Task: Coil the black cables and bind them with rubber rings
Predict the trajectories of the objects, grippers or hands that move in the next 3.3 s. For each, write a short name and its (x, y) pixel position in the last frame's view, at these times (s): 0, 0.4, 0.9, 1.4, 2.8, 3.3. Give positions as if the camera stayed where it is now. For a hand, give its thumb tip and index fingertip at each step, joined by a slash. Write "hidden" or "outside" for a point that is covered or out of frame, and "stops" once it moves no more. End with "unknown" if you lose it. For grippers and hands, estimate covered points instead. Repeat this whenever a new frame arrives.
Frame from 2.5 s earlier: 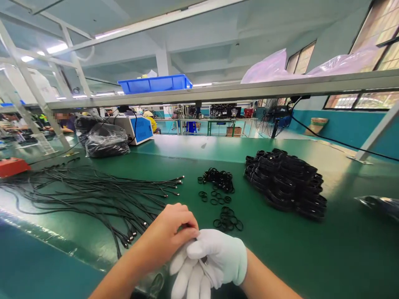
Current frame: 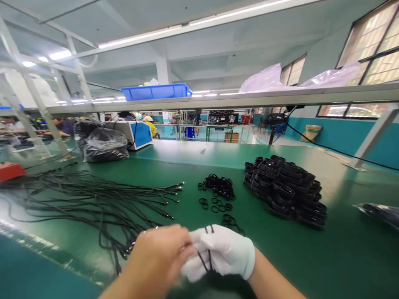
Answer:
black cable: (209, 256) (213, 239) (205, 261) (210, 232) (205, 237) (195, 272)
left hand: (190, 239)/(188, 247) (180, 240)/(184, 246) (197, 251)/(192, 245) (183, 249)/(186, 254) (189, 255)/(193, 263) (187, 247)/(182, 244)
right hand: (205, 239)/(191, 243) (218, 226)/(200, 220) (202, 260)/(179, 261) (214, 215)/(204, 213) (199, 222)/(192, 215) (184, 268)/(173, 276)

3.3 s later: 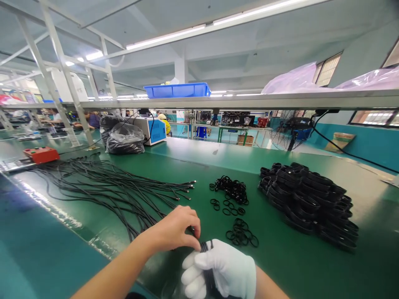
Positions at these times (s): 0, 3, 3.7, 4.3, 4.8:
black cable: (208, 267) (204, 255) (203, 254) (199, 258) (200, 258)
left hand: (199, 242)/(195, 238) (197, 247)/(211, 254) (200, 250)/(201, 244) (188, 249)/(203, 249) (190, 247)/(201, 250)

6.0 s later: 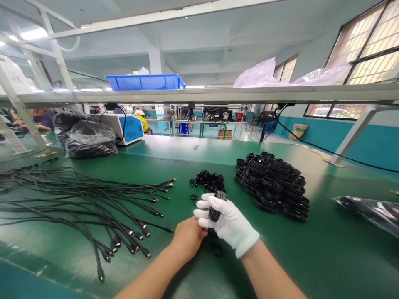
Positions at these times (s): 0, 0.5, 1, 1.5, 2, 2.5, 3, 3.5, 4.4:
black cable: (216, 208) (198, 218) (190, 232) (184, 241) (188, 234) (187, 248) (191, 241) (184, 254) (178, 239)
black rubber ring: hidden (185, 225) (178, 245) (180, 250) (174, 240) (181, 265) (186, 242) hidden hidden
left hand: (203, 232)/(206, 230) (186, 224)/(184, 233) (169, 251)/(171, 255) (173, 264)/(185, 230) (169, 237)/(174, 246) (172, 261)/(180, 275) (185, 241)/(182, 235) (177, 241)/(191, 226) (179, 219)/(175, 227)
right hand: (209, 197)/(206, 197) (189, 225)/(192, 218) (184, 239)/(183, 232) (169, 268)/(183, 215) (178, 256)/(173, 237) (186, 284)/(175, 243) (189, 268)/(180, 236) (188, 257)/(162, 254) (169, 256)/(171, 235)

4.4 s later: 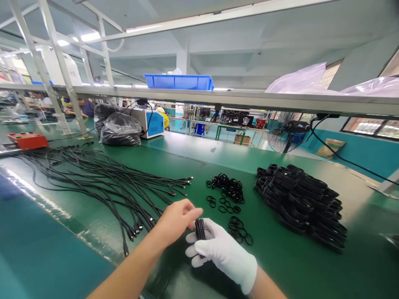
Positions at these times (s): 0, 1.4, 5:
left hand: (202, 214)/(196, 221) (186, 229)/(197, 228) (187, 216)/(189, 219)
right hand: (194, 246)/(192, 228) (191, 270)/(185, 234) (233, 199)/(232, 186)

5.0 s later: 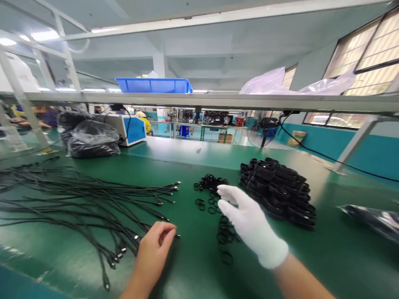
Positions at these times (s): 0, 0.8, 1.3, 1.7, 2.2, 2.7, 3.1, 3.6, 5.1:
black cable: hidden (302, 206) (207, 246) (199, 259) (201, 271) (201, 270) (198, 262) (204, 259) (221, 233)
black rubber ring: hidden hidden hidden hidden hidden (211, 269) (208, 264) (205, 258) hidden
right hand: (220, 203)/(218, 189) (300, 204)/(300, 197) (214, 270)/(210, 233) (215, 252)/(209, 257) (211, 294)/(215, 271) (214, 292)/(217, 270) (204, 264)/(197, 247) (216, 272)/(206, 235) (230, 246)/(220, 220)

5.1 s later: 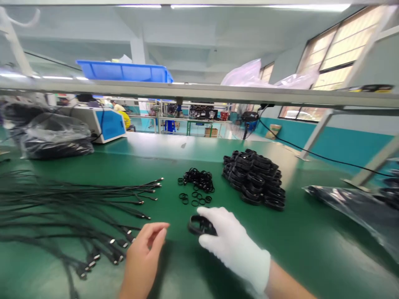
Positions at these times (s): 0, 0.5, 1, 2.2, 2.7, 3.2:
black cable: (202, 226) (274, 192) (276, 193) hidden hidden hidden
black cable: hidden hidden hidden (86, 222) (155, 232) (187, 272)
right hand: (209, 237)/(201, 213) (273, 193)/(278, 185) (279, 173)/(277, 167) (171, 242)/(170, 231) (191, 212)/(188, 207) (175, 298)/outside

